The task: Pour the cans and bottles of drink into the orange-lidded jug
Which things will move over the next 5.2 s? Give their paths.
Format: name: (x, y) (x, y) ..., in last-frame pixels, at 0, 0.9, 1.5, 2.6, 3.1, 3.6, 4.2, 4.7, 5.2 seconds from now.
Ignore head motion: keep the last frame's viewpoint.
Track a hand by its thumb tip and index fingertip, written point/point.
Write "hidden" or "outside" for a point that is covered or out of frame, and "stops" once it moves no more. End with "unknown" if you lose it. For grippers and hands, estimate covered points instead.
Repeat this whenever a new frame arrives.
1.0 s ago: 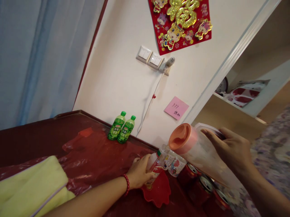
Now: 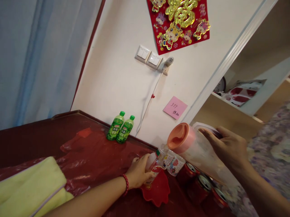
clear jug with orange lid: (201, 153) (201, 153) (199, 153) (204, 187) (197, 182) (193, 179) stops
white bottle cap: hidden hidden hidden hidden hidden hidden outside (160, 207) (167, 144)
left hand: (153, 175)/(152, 160) (152, 175)/(152, 159) (152, 174)/(152, 158) (154, 169)/(152, 153) (155, 168)/(153, 153) (155, 167)/(152, 152) (156, 170)/(153, 153) (155, 171)/(153, 154) (153, 171)/(153, 154)
right hand: (201, 129)/(215, 142) (200, 130)/(216, 142) (198, 130)/(213, 142) (230, 179)/(224, 190) (222, 184)/(215, 194) (222, 190)/(215, 193) outside outside/(152, 199) (166, 146)/(163, 139)

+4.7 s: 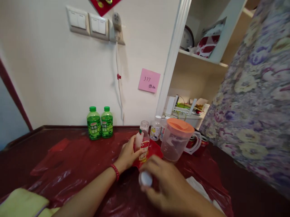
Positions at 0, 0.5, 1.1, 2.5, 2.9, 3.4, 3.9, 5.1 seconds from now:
clear bottle with red and white label: (142, 142) (142, 144) (142, 145) (142, 145) (141, 144) (140, 142) (147, 140) (208, 146)
white bottle cap: (146, 179) (144, 123) (144, 124) (143, 125) (143, 123) (141, 123) (148, 118) (218, 129)
left hand: (143, 149)/(139, 136) (142, 151)/(139, 136) (142, 152)/(139, 138) (142, 151)/(138, 137) (141, 149)/(137, 136) (140, 145)/(135, 135) (147, 143)/(141, 128) (148, 137)/(144, 123)
right hand: (145, 189)/(138, 176) (144, 125)/(140, 120) (141, 126)/(141, 123) (143, 125)/(140, 119) (140, 124)/(142, 122) (137, 130)/(147, 117) (147, 140)/(152, 124) (208, 142)/(213, 137)

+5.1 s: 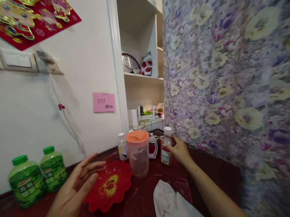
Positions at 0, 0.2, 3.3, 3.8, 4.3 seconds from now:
clear bottle with red and white label: (167, 147) (164, 148) (162, 152) stops
white bottle cap: (168, 130) (164, 132) (163, 136) stops
green tea bottle: (27, 183) (27, 183) (24, 188) (4, 186) (74, 163)
green bottle cap: (20, 160) (20, 160) (15, 166) outside (91, 144)
left hand: (96, 171)/(96, 155) (97, 172)/(97, 156) (39, 183)/(28, 185) (25, 178)/(6, 178) (78, 174)/(75, 152)

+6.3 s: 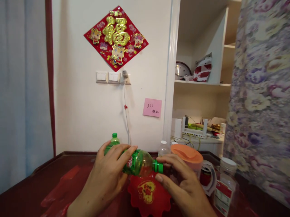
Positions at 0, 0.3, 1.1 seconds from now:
green bottle cap: (159, 168) (160, 165) (166, 161)
left hand: (122, 165)/(138, 149) (121, 166)/(138, 149) (128, 166)/(134, 145)
right hand: (159, 172)/(156, 162) (164, 171)/(160, 158) (166, 166)/(166, 153)

